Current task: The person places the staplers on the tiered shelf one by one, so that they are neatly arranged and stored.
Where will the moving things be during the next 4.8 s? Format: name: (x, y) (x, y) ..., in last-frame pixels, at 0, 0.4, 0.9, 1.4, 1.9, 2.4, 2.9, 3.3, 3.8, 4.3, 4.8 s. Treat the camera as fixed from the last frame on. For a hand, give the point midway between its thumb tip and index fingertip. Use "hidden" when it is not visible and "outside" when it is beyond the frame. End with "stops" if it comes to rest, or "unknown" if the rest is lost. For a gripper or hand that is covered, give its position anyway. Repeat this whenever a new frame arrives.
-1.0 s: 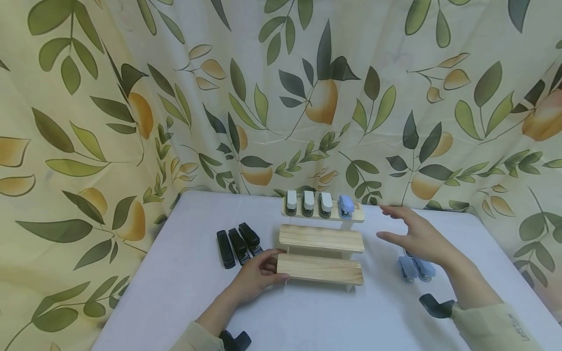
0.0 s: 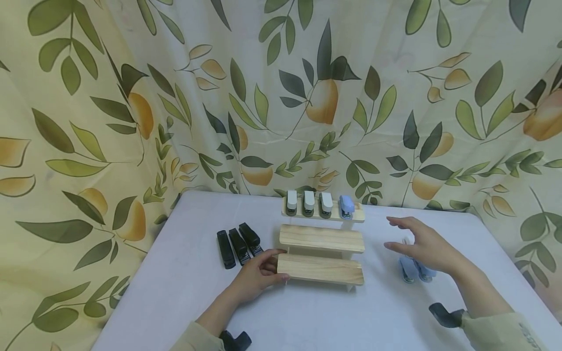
right hand: (394, 232) (396, 234) (398, 240) (399, 245) (402, 250) (405, 255) (408, 259) (409, 262) stops

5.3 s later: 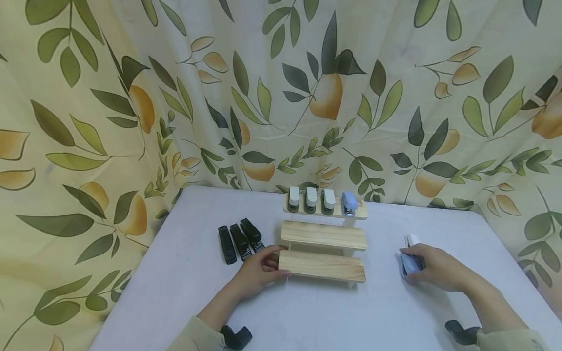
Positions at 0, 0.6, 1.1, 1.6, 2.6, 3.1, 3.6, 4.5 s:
light blue mini stapler: (409, 265) (408, 262) (405, 257) (401, 254) (393, 247) (386, 241) (378, 236) (356, 233)
right hand: (411, 262) (410, 259) (406, 256) (402, 253) (395, 247) (390, 240) (381, 236) (361, 232)

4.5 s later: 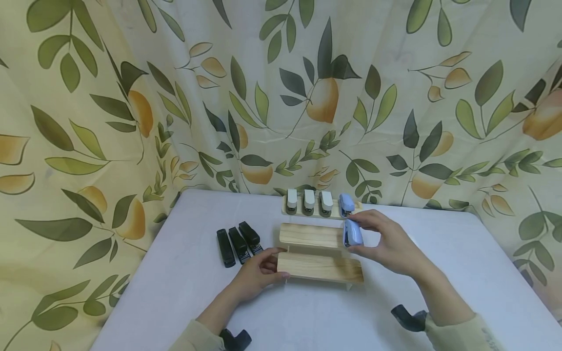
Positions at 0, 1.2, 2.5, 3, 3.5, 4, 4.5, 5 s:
light blue mini stapler: (353, 234) (322, 237) (302, 233) (299, 233) stops
right hand: (358, 233) (328, 237) (308, 233) (305, 231) (304, 232) (303, 231) (303, 232) (307, 233)

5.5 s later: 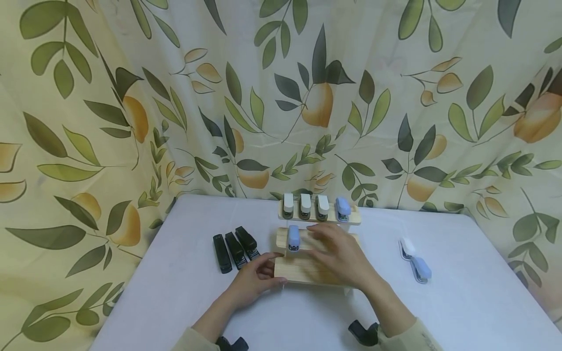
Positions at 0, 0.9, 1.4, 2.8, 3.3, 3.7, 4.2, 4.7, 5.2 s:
right hand: (317, 240) (346, 238) (368, 237) (405, 248) (416, 253) (422, 258) (423, 262) (423, 264) (424, 267)

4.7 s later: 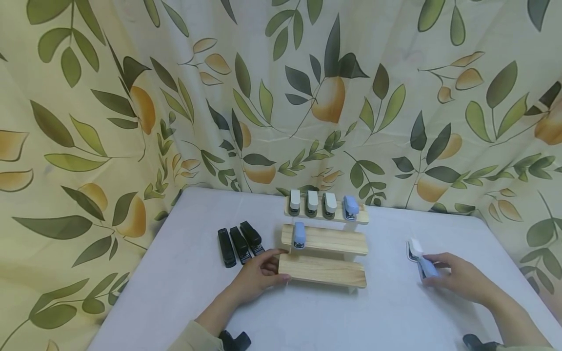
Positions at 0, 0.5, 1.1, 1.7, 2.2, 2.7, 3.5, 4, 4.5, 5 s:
light blue mini stapler: (428, 270) (429, 273) (429, 273) (426, 269) (420, 266) (413, 262) (403, 257) (394, 254) (381, 250) (368, 247)
right hand: (431, 267) (432, 270) (432, 269) (428, 266) (423, 264) (416, 262) (405, 257) (398, 253) (386, 248) (373, 246)

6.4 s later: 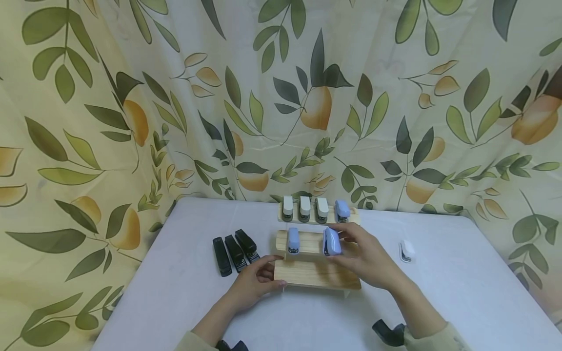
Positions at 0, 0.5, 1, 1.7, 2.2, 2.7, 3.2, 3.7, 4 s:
light blue mini stapler: (331, 242) (324, 242) (321, 242) (317, 240) stops
right hand: (338, 242) (331, 242) (328, 241) (323, 239) (321, 239) (321, 239) (321, 238) (323, 239) (328, 239)

